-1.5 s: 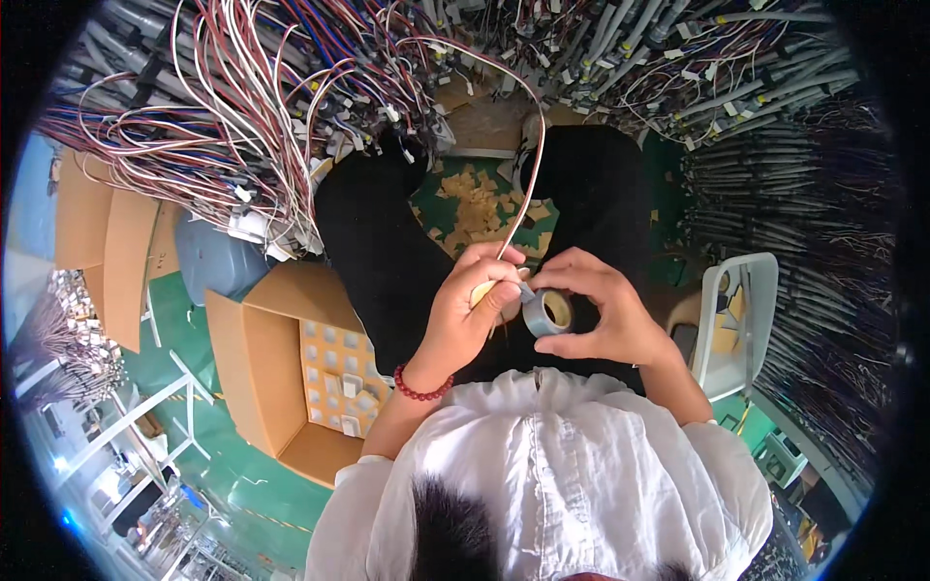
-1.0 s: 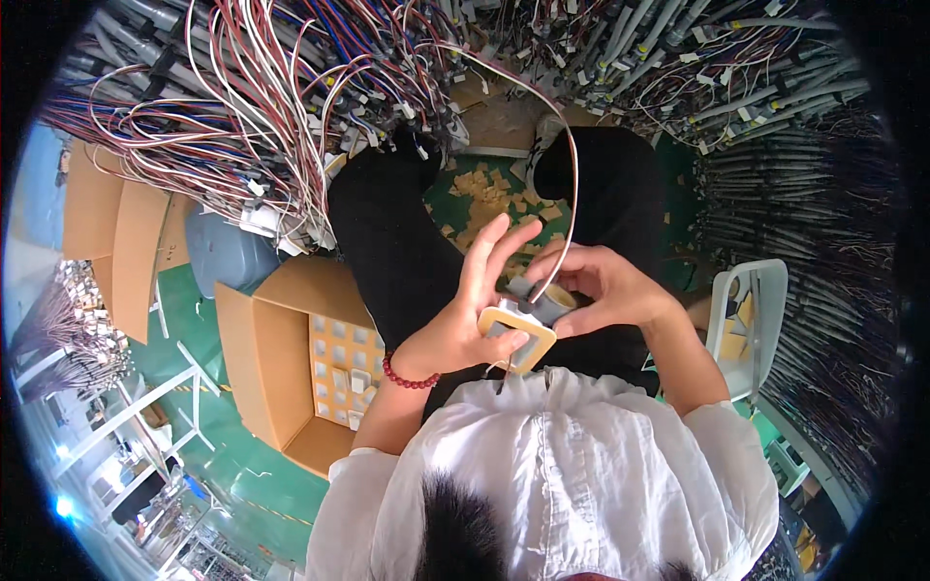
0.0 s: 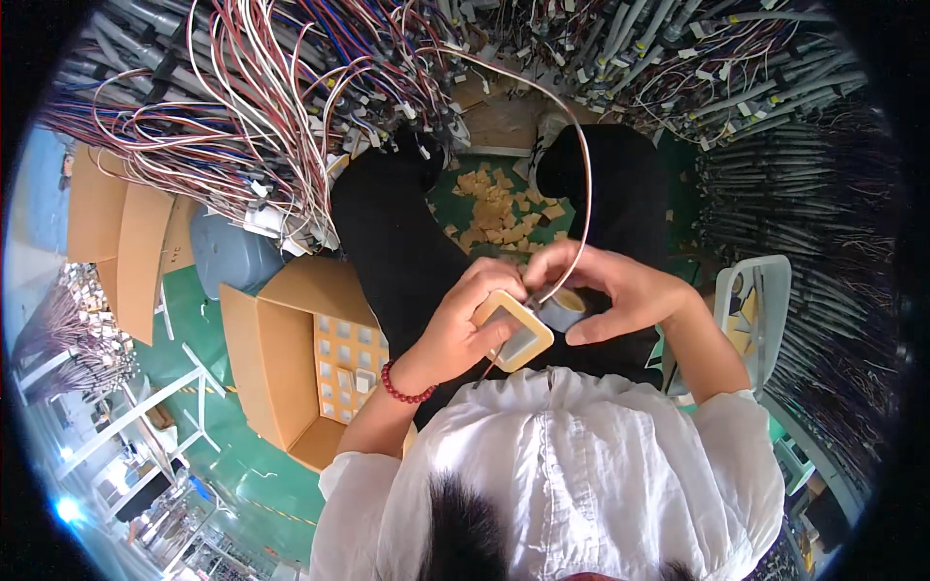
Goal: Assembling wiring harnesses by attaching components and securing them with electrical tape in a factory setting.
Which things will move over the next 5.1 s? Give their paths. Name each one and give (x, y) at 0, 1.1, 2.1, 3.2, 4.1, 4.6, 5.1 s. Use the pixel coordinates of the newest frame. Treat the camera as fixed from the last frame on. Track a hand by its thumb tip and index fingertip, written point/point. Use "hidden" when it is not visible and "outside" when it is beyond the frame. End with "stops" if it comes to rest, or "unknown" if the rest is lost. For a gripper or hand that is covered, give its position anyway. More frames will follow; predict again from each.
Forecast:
gray electrical tape roll: (562, 308) (568, 313) (545, 318) (541, 297) (550, 312) (537, 294) (511, 273)
white plastic cover with yellow rim: (511, 330) (507, 312) (480, 331) (503, 337) (488, 336) (485, 349) (495, 342)
red and white wire lead: (583, 139) (583, 145) (569, 141) (576, 164) (559, 145) (553, 137) (546, 144)
left hand: (518, 327)/(521, 299) (490, 309)/(482, 315) (487, 314)/(471, 308) (491, 318)/(476, 328) (483, 320)/(465, 327) (498, 338)/(485, 308) (501, 330)/(508, 305)
right hand: (573, 345)/(533, 288) (594, 329)/(541, 312) (561, 355)/(526, 300) (546, 337)/(517, 278) (552, 293)/(526, 321) (536, 329)/(502, 295) (549, 302)/(511, 240)

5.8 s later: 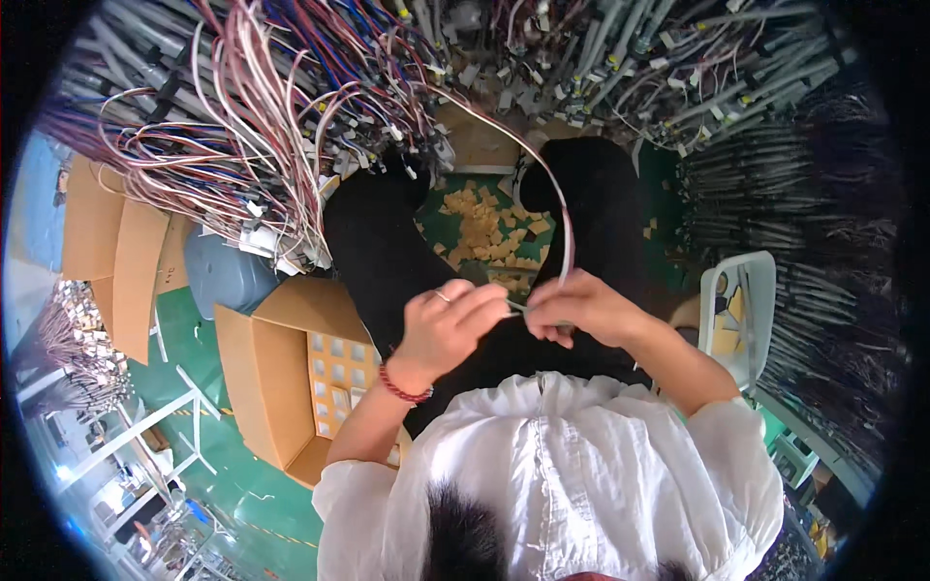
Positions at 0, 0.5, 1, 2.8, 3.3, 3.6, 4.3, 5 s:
gray electrical tape roll: (549, 318) (617, 343) (629, 229) stops
red and white wire lead: (541, 160) (573, 160) (494, 59) hidden hidden hidden hidden hidden
red and white wire lead: hidden hidden hidden (408, 160) (417, 85) (414, 75) (401, 83) (496, 76)
white plastic cover with yellow rim: hidden hidden hidden hidden (324, 358) (336, 359) (371, 361) (460, 301)
left hand: (490, 311)/(500, 305) (561, 300)/(563, 296) (456, 188)/(441, 157) (375, 354)/(387, 354) (420, 327)/(432, 326) (341, 328)/(345, 329) (373, 355)/(358, 355) (472, 333)/(456, 270)
right hand: (535, 317)/(536, 330) (606, 329)/(606, 350) (619, 233)/(616, 221) (382, 185)/(375, 188) (425, 301)/(419, 302) (434, 278)/(438, 284) (409, 302)/(404, 289) (497, 276)/(499, 263)

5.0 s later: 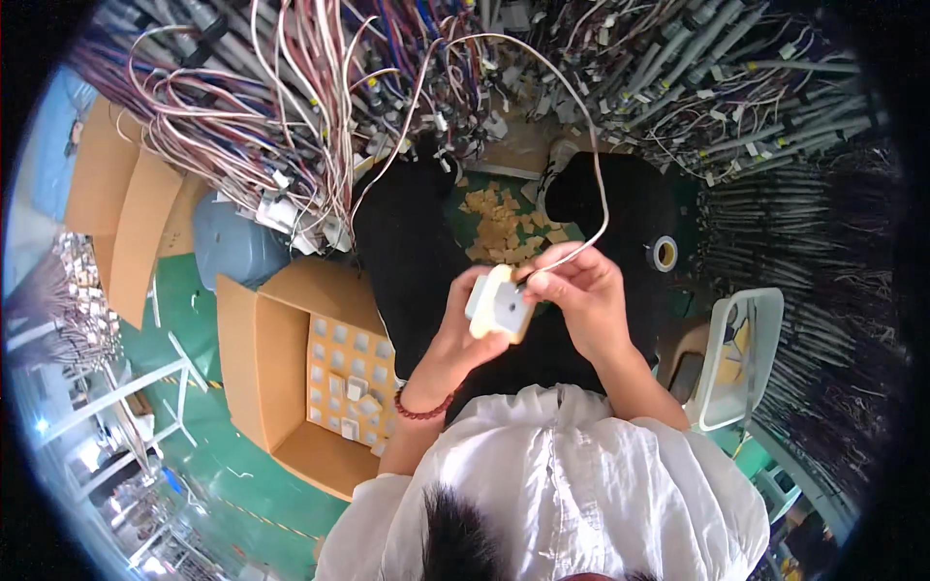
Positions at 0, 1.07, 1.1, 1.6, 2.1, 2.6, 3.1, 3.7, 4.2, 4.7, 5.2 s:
red and white wire lead: (559, 76) (581, 86) (580, 86) (563, 80) (553, 75) (546, 74) (545, 72) stops
white plastic cover with yellow rim: (498, 304) (499, 329) (498, 329) (506, 317) (502, 298) (507, 276) (547, 226) (560, 222) (551, 220) (560, 221) (552, 221)
left hand: (502, 338)/(488, 270) (496, 328)/(472, 310) (494, 328)/(472, 311) (498, 308)/(464, 272) (502, 293)/(497, 281) (505, 287)/(498, 280) (495, 297)/(502, 297) (506, 302)/(519, 304) (508, 307)/(521, 304) (459, 279)/(522, 270) (447, 279)/(532, 260)
right hand: (535, 281)/(538, 268) (536, 329)/(541, 318) (536, 331)/(541, 320) (544, 291)/(533, 291) (533, 265)/(514, 273) (506, 300)/(519, 241) (565, 227)/(581, 189) (528, 288)/(519, 282) (528, 286)/(520, 281) (543, 279)/(537, 282) (530, 293)/(523, 291)

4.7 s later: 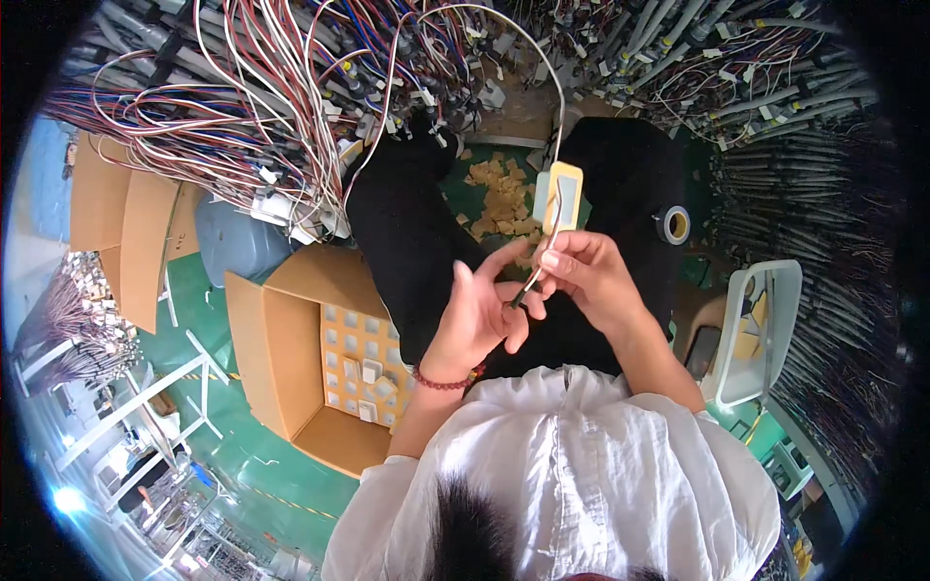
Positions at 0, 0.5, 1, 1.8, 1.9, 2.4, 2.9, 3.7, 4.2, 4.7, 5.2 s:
red and white wire lead: (535, 44) (527, 42) (538, 45) (515, 56) (520, 55) (516, 53) (538, 64) (552, 83) (506, 62) (546, 63) (529, 65)
white plastic cover with yellow rim: (558, 198) (550, 197) (560, 192) (527, 205) (533, 203) (516, 204) (550, 204) (571, 189) (526, 163) (558, 170) (544, 170)
left hand: (457, 263)/(525, 248) (444, 263)/(535, 238) (467, 272)/(538, 242) (461, 328)/(492, 281) (455, 331)/(485, 284) (460, 345)/(491, 292) (492, 289)/(488, 281) (531, 262)/(540, 259) (493, 202)/(500, 192) (521, 211)/(535, 197) (512, 210)/(530, 195)
right hand: (546, 259)/(540, 262) (533, 273)/(526, 271) (534, 276)/(530, 267) (521, 266)/(499, 257) (519, 274)/(500, 265) (521, 289)/(509, 282) (526, 294)/(529, 283) (744, 309)/(749, 305) (739, 303)/(740, 302) (729, 300)/(731, 300) (724, 299)/(729, 298)

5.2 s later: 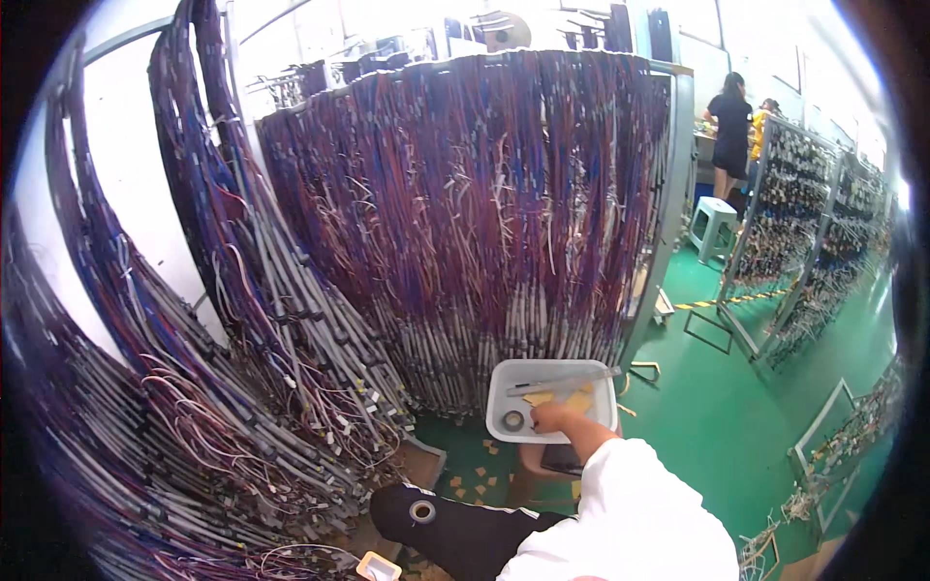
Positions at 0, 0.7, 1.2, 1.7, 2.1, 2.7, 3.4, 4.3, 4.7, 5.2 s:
red and white wire lead: (312, 546) (308, 539) (299, 544) (307, 543) (293, 542) (292, 542) (304, 546) stops
white plastic cover with yellow rim: (378, 568) (377, 563) (371, 563) (378, 569) (380, 567) (385, 569) (384, 580) stops
yellow backing paper piece: hidden hidden hidden hidden hidden hidden hidden outside (425, 567) hidden
left hand: outside/(393, 580) outside outside outside outside outside outside outside outside outside
right hand: (539, 427)/(541, 419) (538, 410)/(543, 405) (536, 405)/(539, 399) (544, 388)/(548, 379) (411, 567)/(407, 559) outside outside outside (431, 561)/(427, 561) (421, 577)/(423, 580)

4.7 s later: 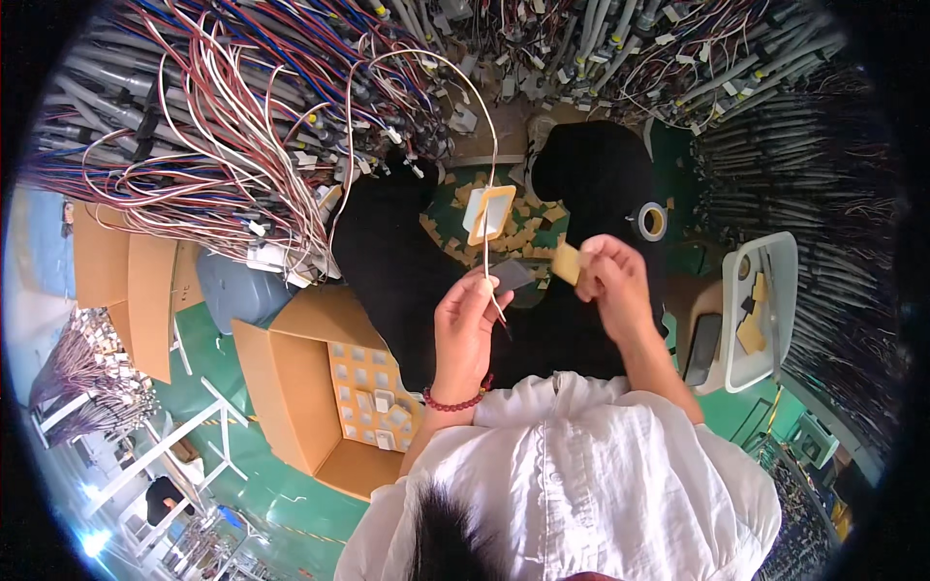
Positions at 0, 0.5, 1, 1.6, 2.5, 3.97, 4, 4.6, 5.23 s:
red and white wire lead: (465, 80) (468, 80) (474, 87) (483, 75) (485, 78) (511, 105) (512, 112) (523, 93) (513, 58)
white plastic cover with yellow rim: (488, 212) (498, 215) (502, 213) (526, 184) (531, 187) (520, 349) (519, 353) (534, 344) (522, 297)
dark gray adhesive foam pad: (510, 276) (520, 273) (509, 269) (519, 275) (534, 280) hidden hidden hidden (510, 276)
left hand: (483, 286)/(494, 278) (495, 290)/(506, 282) (507, 292)/(514, 286) (511, 300)/(520, 295) (509, 305)/(506, 300) (526, 344)/(482, 265) (528, 348)/(481, 268) (547, 337)/(498, 255) (524, 319)/(499, 254)
right hand: (581, 266)/(579, 261) (542, 259)/(538, 262) (529, 261)/(521, 268) (557, 267)/(521, 268) (531, 286)/(523, 290) (522, 317)/(515, 309) (522, 320)/(516, 312) (537, 326)/(529, 307) (603, 254)/(571, 264)

